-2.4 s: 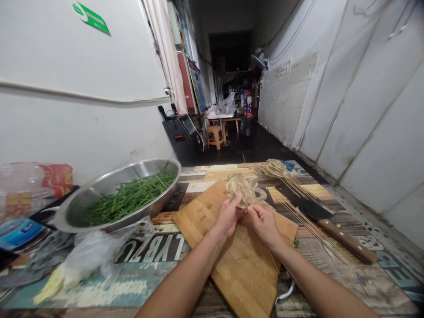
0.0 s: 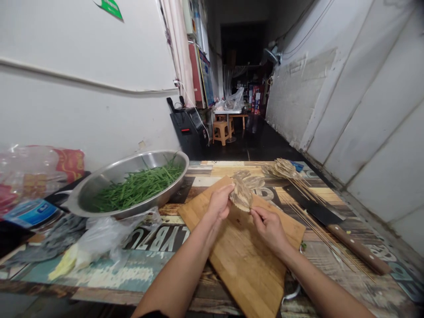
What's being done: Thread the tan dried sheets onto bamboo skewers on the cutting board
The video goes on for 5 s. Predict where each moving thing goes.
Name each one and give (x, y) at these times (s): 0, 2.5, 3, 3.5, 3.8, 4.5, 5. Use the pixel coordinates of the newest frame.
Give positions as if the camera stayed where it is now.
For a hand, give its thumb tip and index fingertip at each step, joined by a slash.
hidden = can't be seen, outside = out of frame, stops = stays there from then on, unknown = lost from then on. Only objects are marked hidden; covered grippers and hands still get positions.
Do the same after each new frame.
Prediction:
tan dried sheet: (241, 194) (242, 196) (239, 201) (241, 196) (240, 194) (239, 199) (238, 203)

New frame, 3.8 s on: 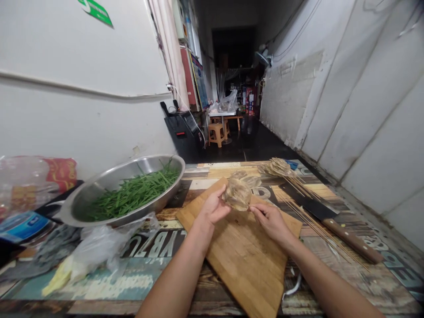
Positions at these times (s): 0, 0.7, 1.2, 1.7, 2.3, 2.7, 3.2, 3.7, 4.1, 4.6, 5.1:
tan dried sheet: (237, 193) (236, 199) (236, 202) (235, 202) (236, 201) (237, 204) (239, 203) (240, 202) (240, 200) (239, 185) (238, 201)
bamboo skewer: (254, 208) (253, 215) (251, 216) (251, 216) (250, 215) (250, 217) (252, 215) (253, 211) (256, 209) (256, 205) (252, 216)
right hand: (251, 208)/(251, 218) (250, 216)/(247, 224) (248, 216)/(247, 224) (249, 216)/(247, 224) (247, 212)/(247, 220) (250, 219)/(248, 225) (255, 222)/(250, 221) (249, 211)/(253, 220) (255, 209)/(253, 216) (258, 205)/(253, 211) (253, 216)/(252, 224)

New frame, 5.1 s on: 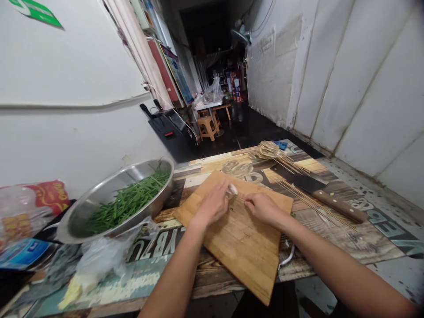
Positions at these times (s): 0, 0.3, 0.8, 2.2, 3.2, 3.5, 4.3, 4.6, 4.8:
tan dried sheet: (229, 190) (229, 194) (230, 195) (223, 195) (223, 194) (224, 184) (223, 201) stops
bamboo skewer: (245, 201) (249, 204) (246, 207) (242, 208) (241, 207) (245, 200) (246, 211) stops
left hand: (230, 199)/(234, 184) (237, 205)/(234, 187) (241, 208)/(235, 189) (215, 205)/(225, 193) (213, 200)/(219, 190) (199, 199)/(200, 180) (199, 211)/(213, 194) (206, 211)/(219, 195) (209, 210)/(220, 196)
right hand: (246, 202)/(246, 209) (257, 209)/(254, 210) (255, 216)/(252, 215) (248, 212)/(249, 217) (250, 216)/(249, 217) (250, 206)/(247, 211) (252, 213)/(255, 217) stops

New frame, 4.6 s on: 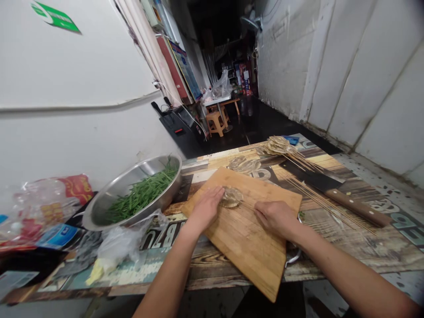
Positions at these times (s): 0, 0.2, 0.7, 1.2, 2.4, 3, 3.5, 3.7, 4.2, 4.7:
tan dried sheet: (230, 197) (230, 197) (232, 196) (237, 182) (277, 143) (277, 143) hidden hidden hidden hidden
bamboo skewer: (252, 208) (252, 208) (252, 208) (263, 195) (295, 158) (295, 158) hidden hidden hidden hidden
tan dried sheet: hidden hidden (245, 165) (245, 165) (245, 165) (251, 165) (254, 154) (229, 161) (217, 168) (216, 168)
bamboo skewer: hidden hidden hidden hidden (318, 195) (313, 191) (305, 187) (271, 184) (257, 204) (256, 206)
left hand: (212, 207)/(225, 191) (215, 206)/(226, 193) (222, 205)/(232, 194) (225, 194)/(229, 173) (238, 201)/(238, 182) (247, 169)/(246, 159) (253, 160)/(249, 157) (230, 163)/(227, 162) (218, 170)/(216, 168) (218, 170)/(216, 169)
right hand: (257, 211)/(261, 216) (257, 211)/(261, 216) (257, 210)/(260, 215) (273, 201)/(273, 202) (321, 199)/(319, 203) (310, 192)/(309, 192) (304, 184)/(295, 178) (269, 186)/(260, 180) (248, 196)/(240, 192) (247, 196)/(239, 193)

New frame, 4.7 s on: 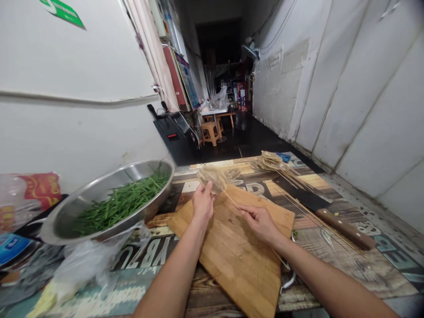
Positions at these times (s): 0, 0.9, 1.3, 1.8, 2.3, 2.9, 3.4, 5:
tan dried sheet: (213, 178) (217, 179) (217, 180) (218, 180) (219, 179) (218, 181) (216, 183) (230, 190)
bamboo skewer: (251, 222) (251, 219) (251, 221) (253, 217) (251, 221) (252, 219) (252, 219) (262, 230)
left hand: (214, 181)/(211, 179) (219, 185)/(216, 180) (220, 186)/(218, 183) (220, 186)/(217, 182) (222, 185)/(217, 183) (221, 184)/(217, 184) (217, 182)/(215, 178) (229, 191)/(230, 189)

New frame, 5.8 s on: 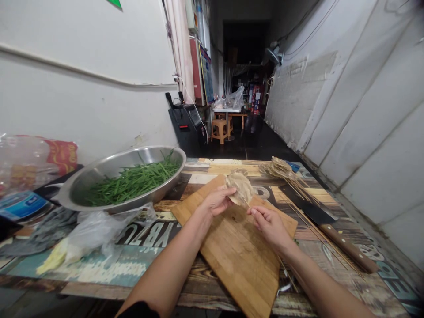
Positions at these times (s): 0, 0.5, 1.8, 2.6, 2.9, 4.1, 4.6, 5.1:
bamboo skewer: (263, 229) (262, 232) (261, 227) (259, 225) (260, 226) (258, 223) stops
left hand: (238, 190)/(238, 187) (241, 190)/(242, 187) (237, 188)/(234, 192) (235, 187)/(231, 193) (237, 187)/(234, 192) (227, 189)/(229, 188) (228, 188)/(229, 187) unknown

